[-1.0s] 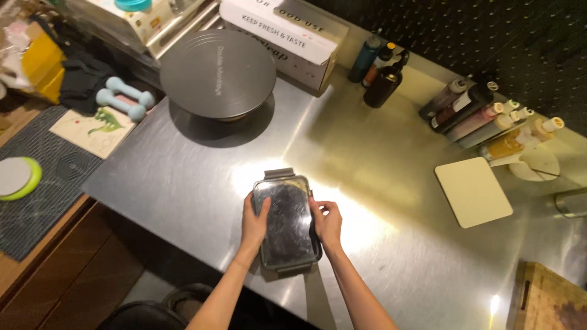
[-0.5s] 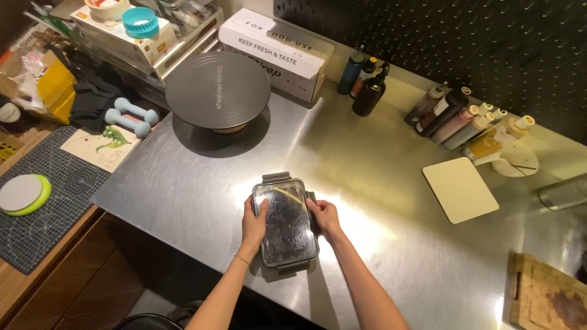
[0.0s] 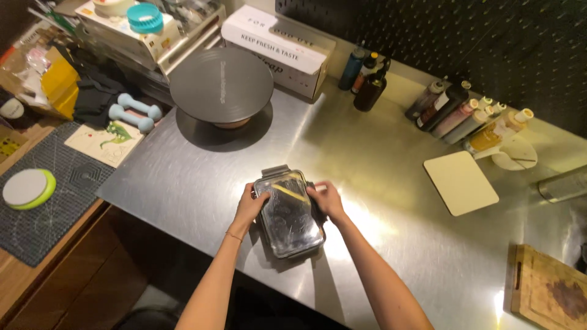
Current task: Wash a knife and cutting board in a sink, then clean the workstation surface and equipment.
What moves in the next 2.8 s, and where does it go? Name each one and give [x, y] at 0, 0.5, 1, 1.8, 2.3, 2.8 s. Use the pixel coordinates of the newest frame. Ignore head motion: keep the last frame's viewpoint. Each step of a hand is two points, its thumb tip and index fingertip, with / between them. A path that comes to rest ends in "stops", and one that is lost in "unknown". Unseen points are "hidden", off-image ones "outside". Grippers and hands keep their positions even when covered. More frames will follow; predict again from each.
black rectangular food container with clip lid: [290, 214] [298, 245] [302, 239] [304, 228] [303, 232] [305, 233]
left hand: [269, 193]/[261, 187] [269, 228]/[263, 231] [274, 222]/[258, 222] [280, 199]/[276, 196] [282, 190]/[290, 195] [272, 210]/[267, 210]
right hand: [307, 185]/[316, 182] [342, 242]/[343, 244] [346, 235]/[348, 236] [343, 214]/[343, 214] [351, 218]/[339, 221] [347, 237]/[346, 236]

